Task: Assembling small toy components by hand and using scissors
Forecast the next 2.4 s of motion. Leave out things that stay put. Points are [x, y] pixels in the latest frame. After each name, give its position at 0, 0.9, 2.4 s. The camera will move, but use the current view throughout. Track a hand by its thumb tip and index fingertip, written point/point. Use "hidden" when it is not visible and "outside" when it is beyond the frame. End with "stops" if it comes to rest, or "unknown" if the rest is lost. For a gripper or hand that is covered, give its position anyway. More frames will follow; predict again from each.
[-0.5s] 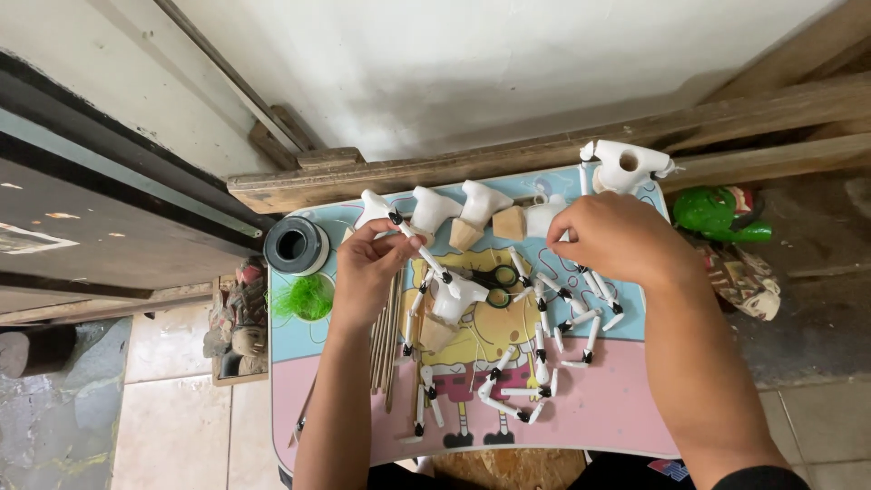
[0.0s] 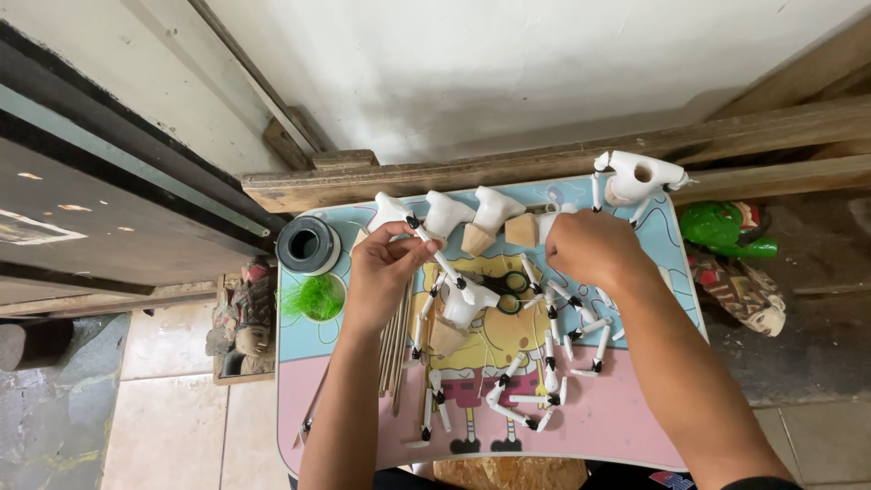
white jointed doll arm with black joints: [438, 256] [450, 259] [456, 264]
left hand: [438, 246]/[424, 233] [450, 255]/[440, 239] [457, 261]/[445, 244]
right hand: [559, 252]/[567, 271] [554, 254]/[556, 264] [540, 255]/[551, 260]

